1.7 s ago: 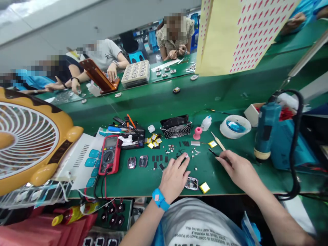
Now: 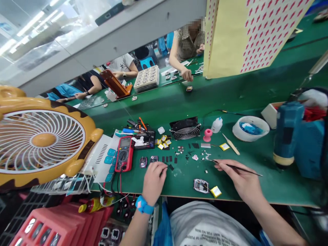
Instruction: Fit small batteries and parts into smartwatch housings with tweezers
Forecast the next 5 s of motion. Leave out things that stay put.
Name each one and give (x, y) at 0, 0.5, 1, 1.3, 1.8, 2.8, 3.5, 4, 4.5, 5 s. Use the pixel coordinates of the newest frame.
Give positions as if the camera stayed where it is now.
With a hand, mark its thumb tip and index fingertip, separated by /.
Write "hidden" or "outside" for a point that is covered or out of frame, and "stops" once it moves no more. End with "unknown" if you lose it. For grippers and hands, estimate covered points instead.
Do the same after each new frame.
black tweezers: (236, 167) (237, 180) (232, 204) (230, 213) (233, 211) (231, 201) (241, 192) (236, 204) (234, 199) (236, 190)
tiny watch component: (207, 159) (205, 169) (194, 179) (196, 183) (198, 184) (197, 185) (200, 184) (200, 188) (203, 188) (205, 191)
left hand: (164, 167)/(170, 168) (161, 168)/(165, 170) (194, 179)/(195, 184) (196, 180)/(194, 181) (199, 183)/(198, 184) (201, 184)/(198, 185) (198, 185)/(198, 186) (200, 185)/(202, 188) (200, 188)/(203, 190) (198, 190)/(200, 195)
right hand: (215, 161)/(215, 164) (217, 173)/(213, 178) (207, 194)/(201, 192) (208, 203)/(205, 193) (209, 199)/(202, 192) (210, 195)/(207, 194) (221, 189)/(215, 191) (212, 198)/(206, 199) (211, 195)/(208, 195) (218, 187)/(213, 192)

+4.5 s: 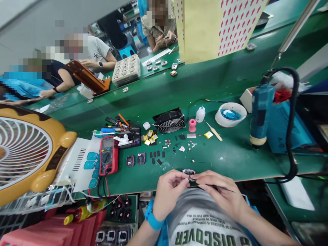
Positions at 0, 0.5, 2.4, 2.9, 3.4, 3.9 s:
black tweezers: (215, 187) (217, 177) hidden hidden hidden (229, 161)
right hand: (196, 185)/(192, 187) (201, 177)/(198, 182) outside unknown

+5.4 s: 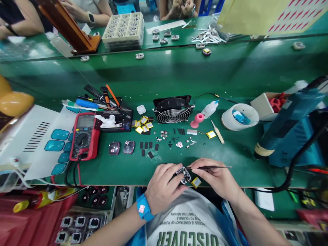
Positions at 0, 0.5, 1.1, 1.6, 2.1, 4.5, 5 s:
black tweezers: (209, 167) (208, 177) (208, 177) (209, 180) (209, 186) hidden (207, 182)
right hand: (189, 168)/(190, 173) (188, 172)/(184, 181) (190, 174)/(186, 180) (191, 175)/(184, 180) (194, 179)/(183, 181) unknown

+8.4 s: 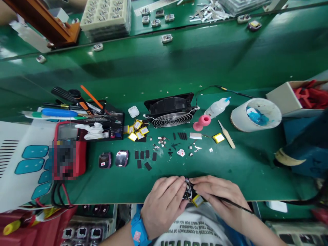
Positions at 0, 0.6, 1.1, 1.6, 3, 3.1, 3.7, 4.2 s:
black tweezers: (222, 199) (223, 200) (224, 202) (223, 196) (222, 200) (223, 201) (229, 202) (223, 209)
left hand: (185, 197)/(186, 185) (186, 196)/(187, 186) (184, 196)/(187, 187) (183, 193)/(182, 199) (187, 197)/(188, 185) (187, 196)/(189, 185) (196, 207)/(184, 188) (181, 189)/(187, 188)
right hand: (202, 189)/(188, 193) (199, 192)/(191, 195) (199, 192)/(191, 195) (201, 191)/(195, 197) (198, 190)/(189, 198) (198, 191)/(188, 199) (202, 192)/(197, 198) (199, 195)/(190, 204)

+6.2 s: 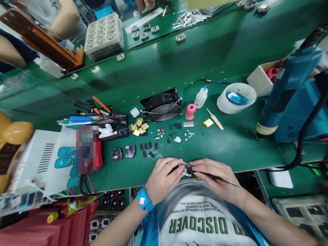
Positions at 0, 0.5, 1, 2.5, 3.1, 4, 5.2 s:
black tweezers: (214, 178) (213, 178) (212, 175) (214, 176) (213, 173) (211, 166) (207, 160)
left hand: (182, 171)/(184, 167) (181, 171)/(185, 167) (182, 172)/(186, 167) (181, 172)/(185, 167) (183, 173)/(186, 167) (185, 170)/(186, 164) (185, 170)/(189, 163)
right hand: (194, 172)/(187, 174) (193, 172)/(187, 174) (194, 171)/(186, 173) (195, 170)/(189, 174) (194, 169)/(186, 173) (192, 163)/(186, 169) (192, 161)/(186, 168)

